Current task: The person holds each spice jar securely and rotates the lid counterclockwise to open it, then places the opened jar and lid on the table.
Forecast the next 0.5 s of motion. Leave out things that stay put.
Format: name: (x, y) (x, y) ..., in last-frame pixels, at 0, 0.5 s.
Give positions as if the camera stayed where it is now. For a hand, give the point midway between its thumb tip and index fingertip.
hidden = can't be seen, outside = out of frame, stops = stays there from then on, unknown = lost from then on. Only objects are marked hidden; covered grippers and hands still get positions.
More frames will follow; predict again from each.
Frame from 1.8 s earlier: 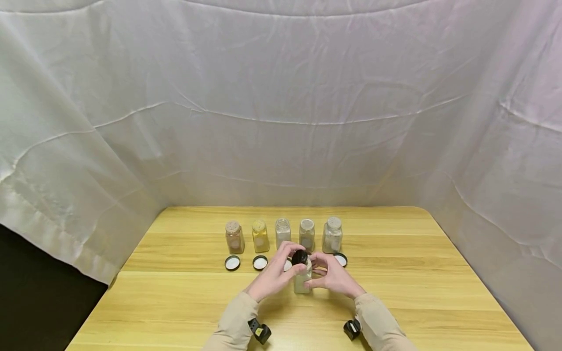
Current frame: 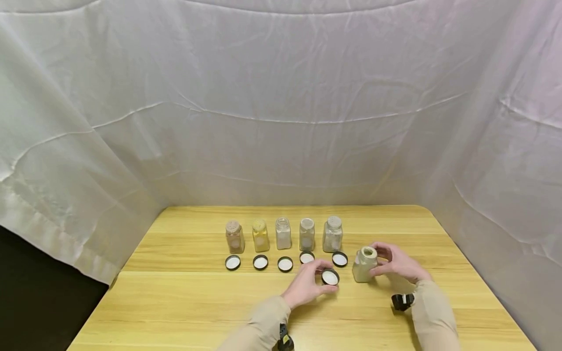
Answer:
square glass jar of pale greenish spice: (364, 266) (368, 245)
black jar lid with white liner: (329, 277) (349, 274)
left hand: (337, 278) (353, 272)
right hand: (368, 263) (372, 240)

